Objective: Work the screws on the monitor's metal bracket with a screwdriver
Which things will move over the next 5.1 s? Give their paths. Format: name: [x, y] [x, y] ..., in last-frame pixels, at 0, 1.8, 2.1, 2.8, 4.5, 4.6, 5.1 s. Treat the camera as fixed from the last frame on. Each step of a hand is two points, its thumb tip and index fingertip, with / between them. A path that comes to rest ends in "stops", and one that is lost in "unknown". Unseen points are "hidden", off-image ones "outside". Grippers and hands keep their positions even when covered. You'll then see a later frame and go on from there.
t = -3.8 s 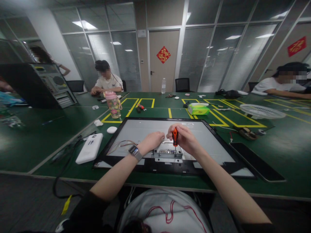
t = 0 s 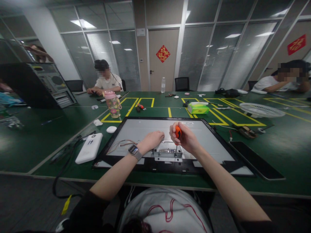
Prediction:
right hand: [178, 123]/[174, 132] [179, 124]/[175, 129] [178, 123]/[174, 132] [177, 127]/[173, 130] [177, 126]/[176, 131] [177, 126]/[175, 130] [177, 124]/[171, 127]

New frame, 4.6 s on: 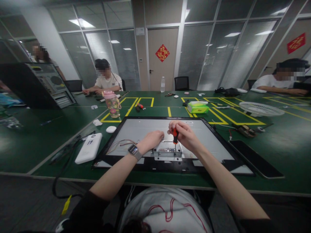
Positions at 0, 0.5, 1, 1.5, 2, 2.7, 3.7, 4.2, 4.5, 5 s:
right hand: [176, 125]/[174, 129] [176, 124]/[170, 126] [175, 125]/[171, 126] [175, 125]/[170, 126] [171, 131]/[172, 131] [175, 125]/[173, 126] [176, 125]/[172, 125] [173, 126]/[172, 127] [173, 125]/[172, 126] [178, 121]/[175, 125]

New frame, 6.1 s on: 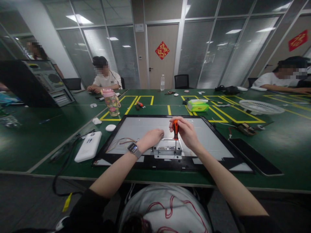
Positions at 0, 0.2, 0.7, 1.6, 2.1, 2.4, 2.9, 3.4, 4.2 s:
right hand: [177, 121]/[171, 122] [173, 123]/[169, 123] [179, 125]/[178, 122] [185, 123]/[178, 121] [181, 127]/[181, 124] [183, 124]/[176, 122] [184, 125]/[182, 123] [182, 129]/[181, 126] [185, 126]/[182, 125]

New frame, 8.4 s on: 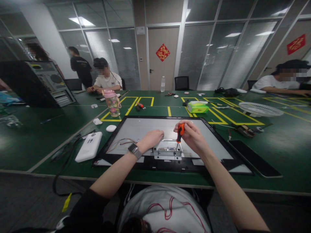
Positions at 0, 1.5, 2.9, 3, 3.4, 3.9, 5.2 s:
right hand: [185, 125]/[180, 125] [181, 133]/[182, 129] [184, 127]/[180, 128] stops

